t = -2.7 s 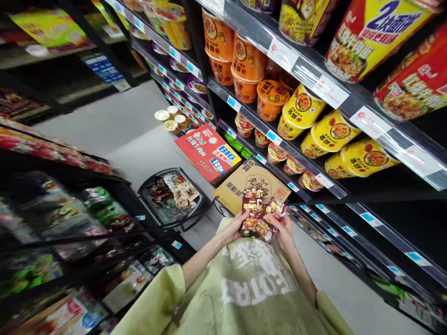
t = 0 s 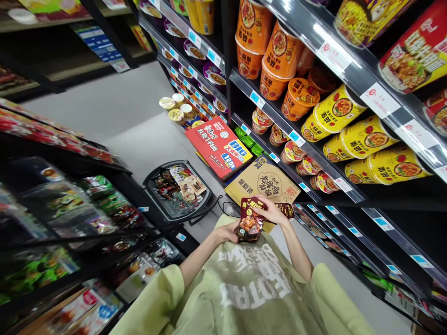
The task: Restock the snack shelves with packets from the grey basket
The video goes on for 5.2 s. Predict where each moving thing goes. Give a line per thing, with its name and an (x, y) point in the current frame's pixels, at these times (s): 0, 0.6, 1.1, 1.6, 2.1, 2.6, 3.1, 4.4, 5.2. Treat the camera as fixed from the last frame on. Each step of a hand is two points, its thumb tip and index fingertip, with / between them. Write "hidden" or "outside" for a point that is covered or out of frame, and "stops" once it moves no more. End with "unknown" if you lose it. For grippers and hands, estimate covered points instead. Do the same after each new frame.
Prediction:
bunch of maroon snack packets: (251, 220) (250, 220) (254, 217) (250, 216) (251, 218) (249, 222) (252, 220) (264, 237) (270, 217)
left hand: (236, 242)/(253, 222) (243, 215)/(251, 213) (255, 225)/(257, 217) unknown
right hand: (254, 209)/(250, 200) (251, 213)/(247, 203) (258, 205)/(262, 192) (255, 209)/(262, 195) (253, 210)/(257, 195) (249, 215)/(256, 202) (254, 214)/(261, 207) (262, 248)/(268, 231) (270, 219)/(278, 211)

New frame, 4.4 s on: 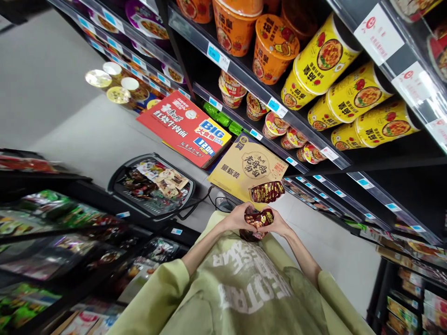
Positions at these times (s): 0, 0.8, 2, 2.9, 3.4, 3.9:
bunch of maroon snack packets: (258, 221) (262, 197) (263, 192) stops
left hand: (256, 231)/(254, 213) (255, 199)/(257, 190) (254, 198)/(258, 190) (256, 201)/(255, 183) (258, 202)/(260, 188) (257, 202)/(258, 184)
right hand: (258, 231)/(261, 213) (262, 200)/(269, 190) (259, 193)/(265, 186) (260, 199)/(265, 188) (263, 205)/(270, 190) (256, 203)/(261, 194)

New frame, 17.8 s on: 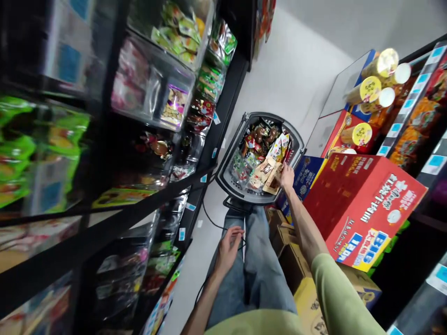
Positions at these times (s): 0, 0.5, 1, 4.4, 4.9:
bunch of beige snack packets: (267, 175) (267, 218) (252, 217) hidden hidden
left hand: (241, 231)/(241, 228) (263, 228)/(256, 212) (253, 229)/(250, 225) unknown
right hand: (277, 175)/(282, 163) (272, 214)/(273, 215) unknown

